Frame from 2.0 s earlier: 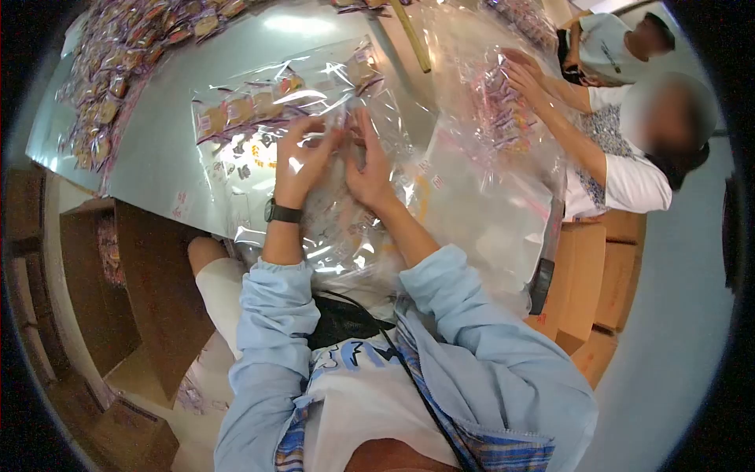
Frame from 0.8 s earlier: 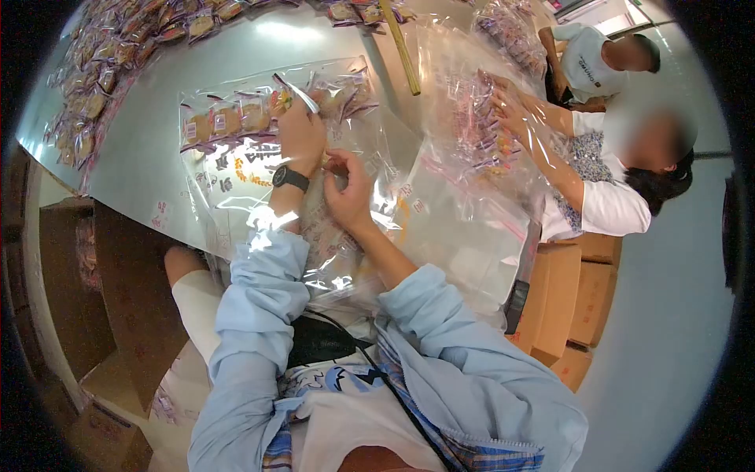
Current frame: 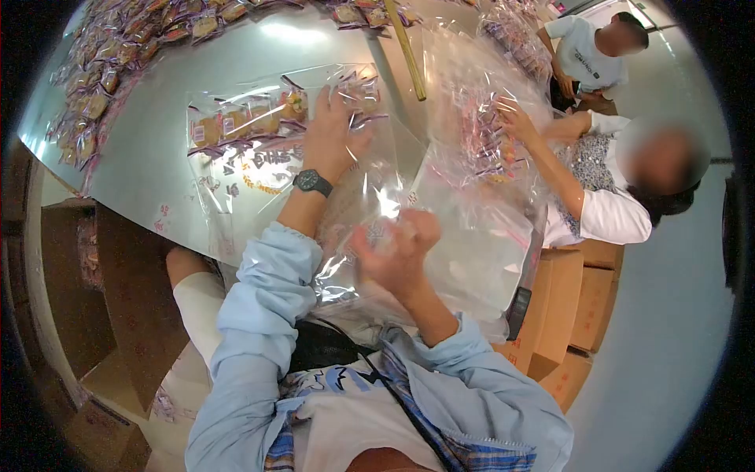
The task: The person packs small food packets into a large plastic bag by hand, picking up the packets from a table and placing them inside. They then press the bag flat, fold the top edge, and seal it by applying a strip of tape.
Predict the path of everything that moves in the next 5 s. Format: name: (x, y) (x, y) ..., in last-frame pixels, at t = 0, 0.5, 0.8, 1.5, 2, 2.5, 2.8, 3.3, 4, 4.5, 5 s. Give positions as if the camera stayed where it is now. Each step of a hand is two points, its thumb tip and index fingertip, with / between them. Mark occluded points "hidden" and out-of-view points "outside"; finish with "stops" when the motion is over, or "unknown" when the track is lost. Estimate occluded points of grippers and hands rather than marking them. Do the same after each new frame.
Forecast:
large clear printed plastic bag: (295, 177) (296, 187) (307, 186) (329, 186) (314, 187) (306, 189) (316, 187) (317, 186) (326, 197) (332, 202) (342, 196)
purple-edged cake packet: (359, 93) (367, 95) (380, 89) (402, 119) (380, 112) (383, 109) (387, 97) (386, 98) (410, 121) stops
left hand: (368, 120)/(341, 94) (379, 118)/(366, 96) (390, 111)/(379, 88) (384, 143)/(387, 102) (376, 138)/(354, 97) (392, 131)/(371, 101) (395, 129)/(379, 101) (392, 116)/(375, 101) (386, 148)/(392, 118) (408, 145)/(407, 121) (418, 140)/(415, 119)
right hand: (369, 221)/(389, 208) (349, 204)/(352, 194) (355, 212)/(356, 205) (432, 149)/(435, 135) (392, 119)/(384, 109) (382, 229)/(403, 177) (390, 212)/(389, 200) (391, 210)/(389, 200) (424, 222)/(420, 214) (399, 235)/(408, 226) (386, 236)/(386, 228)

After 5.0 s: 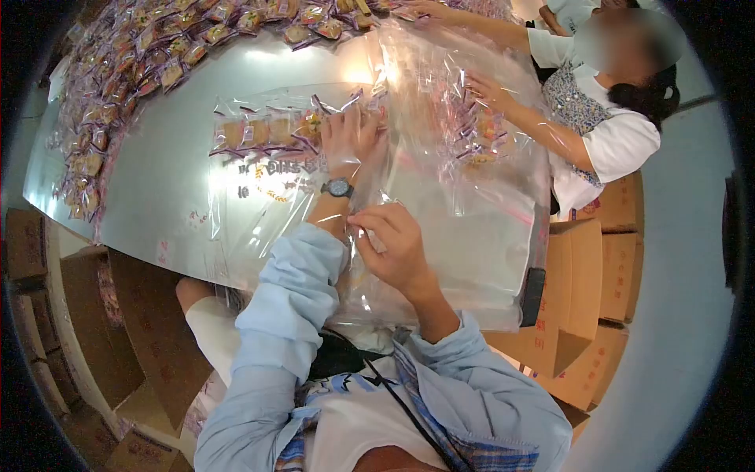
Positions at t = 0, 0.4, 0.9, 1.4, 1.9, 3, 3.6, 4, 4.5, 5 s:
large clear printed plastic bag: (307, 198) (307, 201) (315, 200) (318, 198) (323, 197) (283, 224) (289, 212) (287, 210) (278, 207) (273, 198)
purple-edged cake packet: (281, 130) (281, 130) (281, 130) (281, 130) (281, 130) (281, 130) hidden hidden hidden (242, 126)
purple-edged cake packet: (308, 126) (308, 126) (308, 126) (308, 126) (308, 126) (298, 141) (294, 126) (291, 122) (271, 119) (270, 115)
purple-edged cake packet: (373, 111) (373, 114) (378, 119) (379, 123) (388, 128) (249, 110) stops
left hand: (384, 132)/(376, 113) (387, 138)/(368, 116) (364, 142)/(370, 118) (368, 140)/(362, 115) (369, 145)/(369, 115) (329, 299)/(336, 293) (225, 269)/(220, 260) (225, 270)/(222, 261) (227, 268)/(223, 259) (229, 264)/(225, 256)
right hand: (359, 229)/(355, 221) (357, 238)/(355, 218) (397, 121)/(396, 113) (392, 123)/(403, 114) (406, 135)/(420, 121) (280, 163)/(291, 122) (275, 139)/(300, 109) (300, 135)/(314, 111) (266, 138)/(283, 115) (276, 130)/(285, 105)

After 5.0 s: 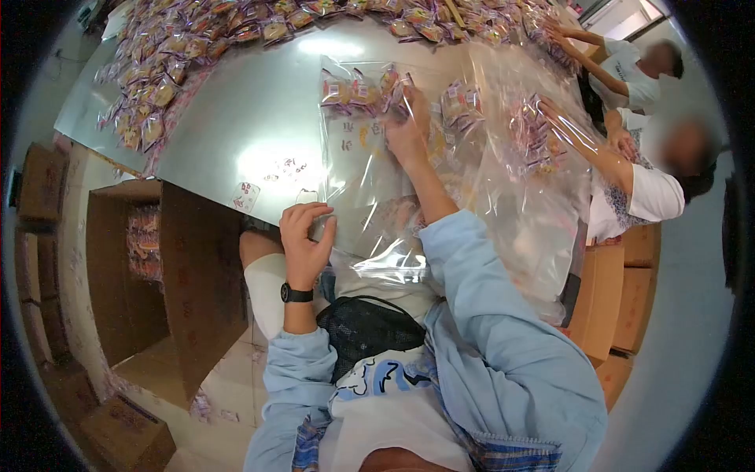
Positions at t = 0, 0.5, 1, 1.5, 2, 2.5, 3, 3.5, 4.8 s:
large clear printed plastic bag: (395, 165) (393, 161) (390, 159) (389, 156) (388, 156) (385, 156) (383, 160) (379, 171) (383, 162)
purple-edged cake packet: (363, 92) (363, 92) (363, 92) (363, 92) (347, 90) (338, 94) (336, 93) (329, 100) (324, 77)
purple-edged cake packet: (392, 91) (381, 94) (374, 87) (372, 89) (369, 89) (366, 89) (363, 89) hidden hidden
purple-edged cake packet: (404, 90) (401, 87) (399, 84) (396, 84) (388, 78) (390, 81) (388, 88) (385, 96) (384, 83)
right hand: (394, 107)/(408, 87) (399, 106)/(407, 81) (377, 106)/(388, 84) (354, 113)/(370, 84) (339, 96)/(353, 82) (348, 114)/(378, 76) (346, 112)/(364, 82) (312, 121)/(312, 96) (356, 109)/(359, 83)

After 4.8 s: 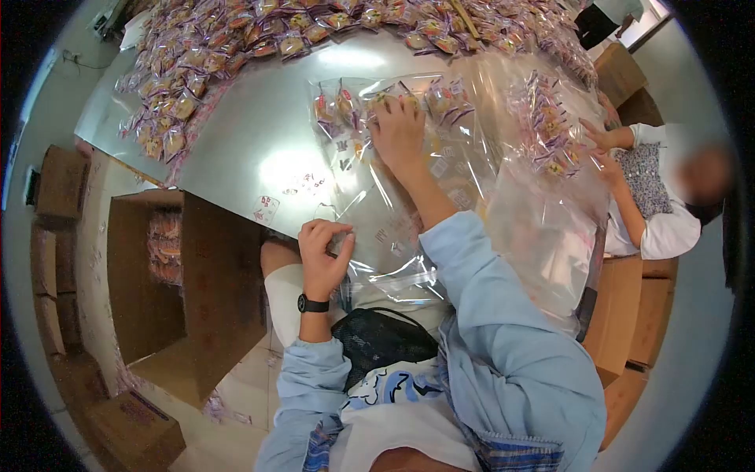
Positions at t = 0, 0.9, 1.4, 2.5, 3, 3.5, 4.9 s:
purple-edged cake packet: (399, 101) (393, 105) (389, 103) (395, 104) (382, 99) (369, 106) (373, 102)
left hand: (351, 238)/(348, 230) (349, 240)/(349, 235) (350, 238)/(349, 232) (353, 237)/(350, 230) (353, 236)/(350, 230) (354, 237)/(351, 231) (270, 250)/(258, 246)
right hand: (372, 127)/(375, 101) (377, 128)/(373, 96) (387, 108)/(400, 84) (384, 111)/(401, 88) (364, 107)/(392, 82) (347, 132)/(366, 85) (447, 83)/(446, 52)

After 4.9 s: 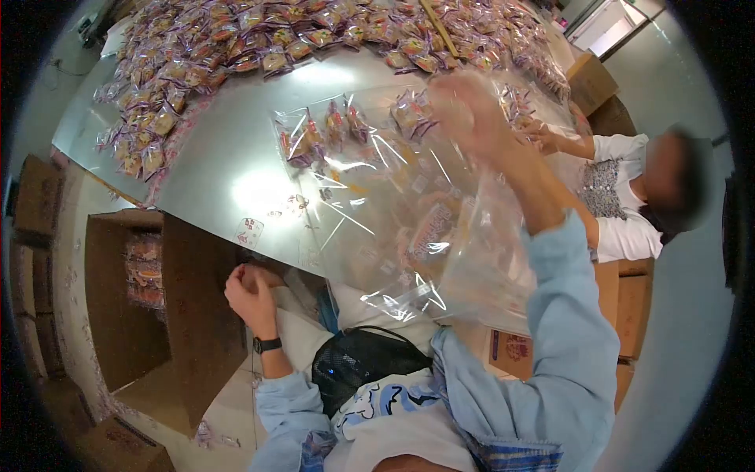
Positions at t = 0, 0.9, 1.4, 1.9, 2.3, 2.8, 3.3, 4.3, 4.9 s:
purple-edged cake packet: hidden (403, 54) (426, 34) (384, 272) (417, 280) (426, 261) (443, 314) (452, 264) (457, 282)
purple-edged cake packet: hidden hidden hidden (358, 270) (378, 280) (360, 288) (324, 317) (349, 299) (328, 308)
purple-edged cake packet: hidden hidden hidden (348, 280) (376, 296) (364, 301) (334, 334) hidden hidden
left hand: (256, 273)/(243, 270) (258, 293)/(227, 290) (252, 296)/(229, 293) (376, 287)/(358, 236) (381, 298)/(371, 255) (377, 300)/(367, 277) (307, 341)/(303, 298) (357, 305)/(347, 275) (344, 303)/(325, 294)
right hand: (435, 116)/(436, 86) (392, 66)/(411, 43) (413, 44)/(424, 19) (374, 309)/(376, 255) (403, 279)/(415, 238) (429, 252)/(419, 236) (442, 318)/(425, 282) (440, 262)/(450, 230) (443, 291)/(447, 258)

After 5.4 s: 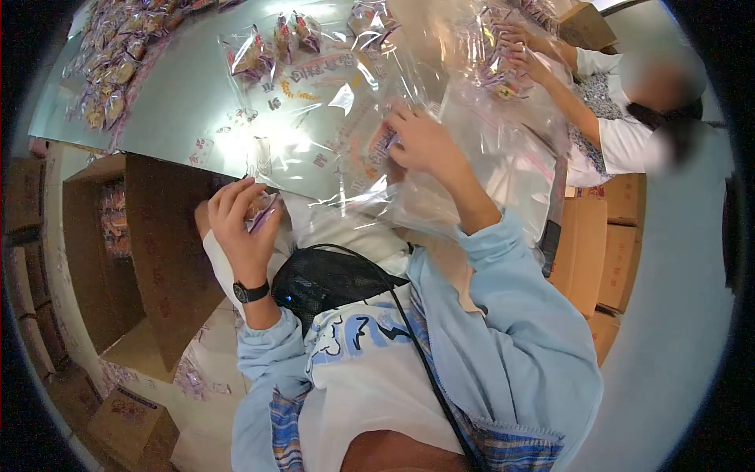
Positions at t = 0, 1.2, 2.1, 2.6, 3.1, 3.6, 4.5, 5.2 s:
purple-edged cake packet: (387, 142) (351, 102) (330, 24) stops
purple-edged cake packet: (261, 210) (327, 158) (328, 147) (324, 151) (323, 161) (336, 145) (375, 140) (368, 160)
purple-edged cake packet: hidden (332, 185) (335, 169) (331, 172) (329, 189) (343, 178) (313, 165) (325, 174)
left hand: (273, 204)/(260, 189) (287, 145)/(316, 122) (294, 148)/(322, 103) (295, 154)/(315, 107) (309, 155)/(327, 142) (300, 147)/(325, 129) (312, 175)/(306, 139) (289, 168)/(338, 158)
right hand: (396, 147)/(385, 118) (350, 124)/(347, 86) (322, 31)/(331, 19) (320, 40)/(336, 18) (356, 126)/(351, 105) (350, 198)/(367, 122) (384, 146)/(383, 119) (382, 155)/(360, 152)

